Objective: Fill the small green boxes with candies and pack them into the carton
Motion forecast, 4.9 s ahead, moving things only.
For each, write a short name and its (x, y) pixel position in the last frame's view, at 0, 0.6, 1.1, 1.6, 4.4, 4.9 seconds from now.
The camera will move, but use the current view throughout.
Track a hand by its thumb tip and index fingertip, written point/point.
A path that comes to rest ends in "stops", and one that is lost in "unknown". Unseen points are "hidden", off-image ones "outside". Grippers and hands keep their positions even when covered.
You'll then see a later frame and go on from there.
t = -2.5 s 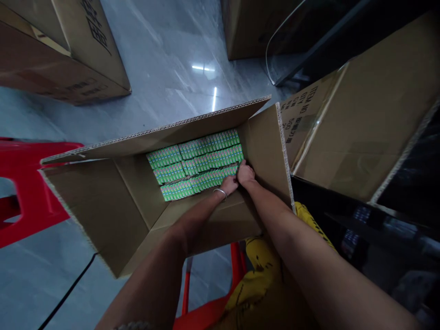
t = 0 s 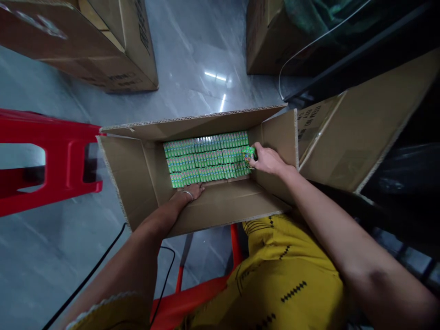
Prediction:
small green candy box: (249, 154) (250, 154) (250, 154) (249, 154) (247, 170) (242, 176)
left hand: (205, 191)/(203, 187) (189, 193)/(187, 189) (200, 192)/(198, 187) (235, 187)/(235, 183) (214, 190)/(214, 186) (219, 187)/(218, 184)
right hand: (250, 160)/(255, 150) (251, 160)/(255, 151) (251, 160)/(255, 151) (251, 160)/(255, 150) (250, 178)/(247, 172) (244, 179)/(244, 175)

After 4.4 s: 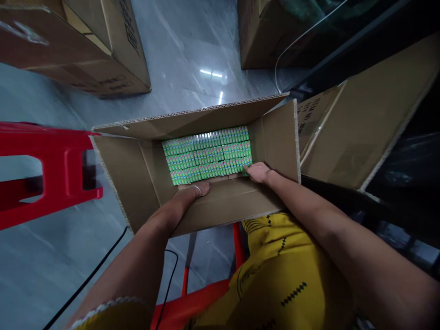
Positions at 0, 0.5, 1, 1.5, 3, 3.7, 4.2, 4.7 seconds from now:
left hand: (214, 191)/(214, 187) (219, 188)/(217, 184) (219, 186)/(218, 180) (221, 220)/(218, 210) unknown
right hand: (250, 177)/(246, 171) (244, 178)/(243, 174) (251, 166)/(253, 162) (295, 322)/(280, 300) outside outside outside outside

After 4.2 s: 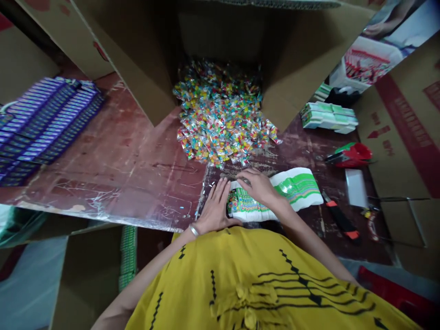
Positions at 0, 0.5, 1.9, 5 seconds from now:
fanned row of flat green box blanks: (274, 194) (272, 195) (256, 192) (250, 187)
left hand: (243, 224)/(232, 183) (259, 224)/(257, 191) (235, 217)/(241, 188) unknown
right hand: (240, 180)/(235, 178) (266, 217)/(266, 192) (250, 204)/(253, 180) unknown

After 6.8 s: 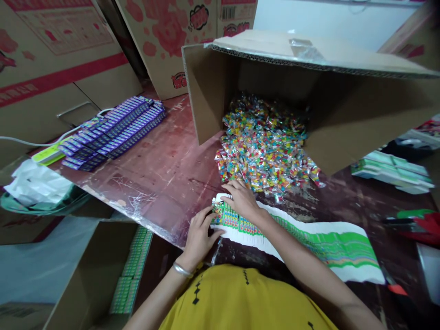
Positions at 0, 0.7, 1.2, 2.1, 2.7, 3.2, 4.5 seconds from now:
small green candy box: (217, 214) (229, 204) (234, 204) (232, 224) (237, 212) (243, 222) (236, 226)
left hand: (222, 230)/(219, 216) (232, 216)/(223, 194) (238, 218)/(232, 194) (236, 222)/(240, 208) (237, 211)/(238, 208) (241, 214)/(239, 201) (235, 217)/(235, 201)
right hand: (222, 197)/(222, 192) (236, 192)/(236, 196) (251, 196)/(243, 190) (246, 224)/(239, 204) (244, 211)/(247, 216) (249, 205)/(245, 200) (240, 206)/(244, 211)

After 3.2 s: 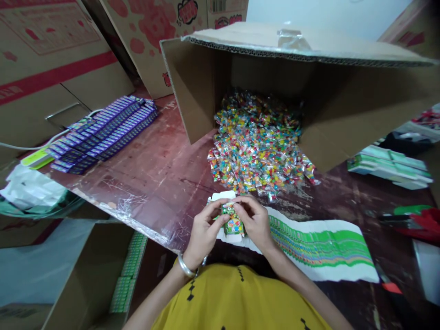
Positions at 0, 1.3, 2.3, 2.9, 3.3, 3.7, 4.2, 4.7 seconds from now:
small green candy box: (233, 223) (222, 227) (187, 199) (187, 201) (205, 194) (204, 193) (217, 204) (214, 209)
wrapped candy: hidden hidden hidden (213, 158) (206, 178) hidden hidden hidden
left hand: (229, 216)/(227, 202) (222, 219)/(222, 203) (195, 211)/(195, 203) (193, 206)/(193, 199) (210, 205)/(209, 196) (211, 204)/(199, 185) (220, 206)/(215, 194) (218, 210)/(212, 196)
right hand: (237, 206)/(233, 202) (227, 208)/(231, 212) (225, 170)/(221, 168) (215, 165)/(216, 162) (205, 178)/(209, 181) (217, 187)/(212, 182) (224, 195)/(224, 195) (217, 197)/(222, 195)

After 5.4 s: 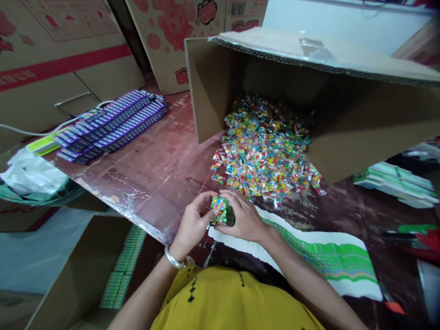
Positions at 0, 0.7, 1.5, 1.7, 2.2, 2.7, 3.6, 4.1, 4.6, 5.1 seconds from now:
small green candy box: (221, 211) (161, 171) (161, 175) stops
small green candy box: hidden (215, 216) (221, 225) (224, 223) (224, 216) (227, 217) (224, 223) (222, 231) (216, 200) (222, 205)
wrapped candy: hidden hidden hidden hidden hidden hidden hidden hidden (249, 183) (240, 192)
left hand: (219, 209)/(218, 196) (182, 183)/(176, 164) (222, 226)/(223, 219) (224, 226)/(229, 209) (225, 218)/(229, 212) (226, 216)/(223, 200) (224, 221)/(220, 204) (222, 220)/(220, 209) (214, 210)/(209, 194) (220, 215)/(216, 207)
right hand: (217, 228)/(217, 194) (216, 204)/(222, 199) (231, 202)/(231, 202) (236, 209)/(230, 196) (233, 218)/(235, 210) (232, 208)/(230, 199) (226, 205)/(230, 209) (231, 211)/(229, 209) (248, 183)/(248, 177) (248, 188)/(244, 189)

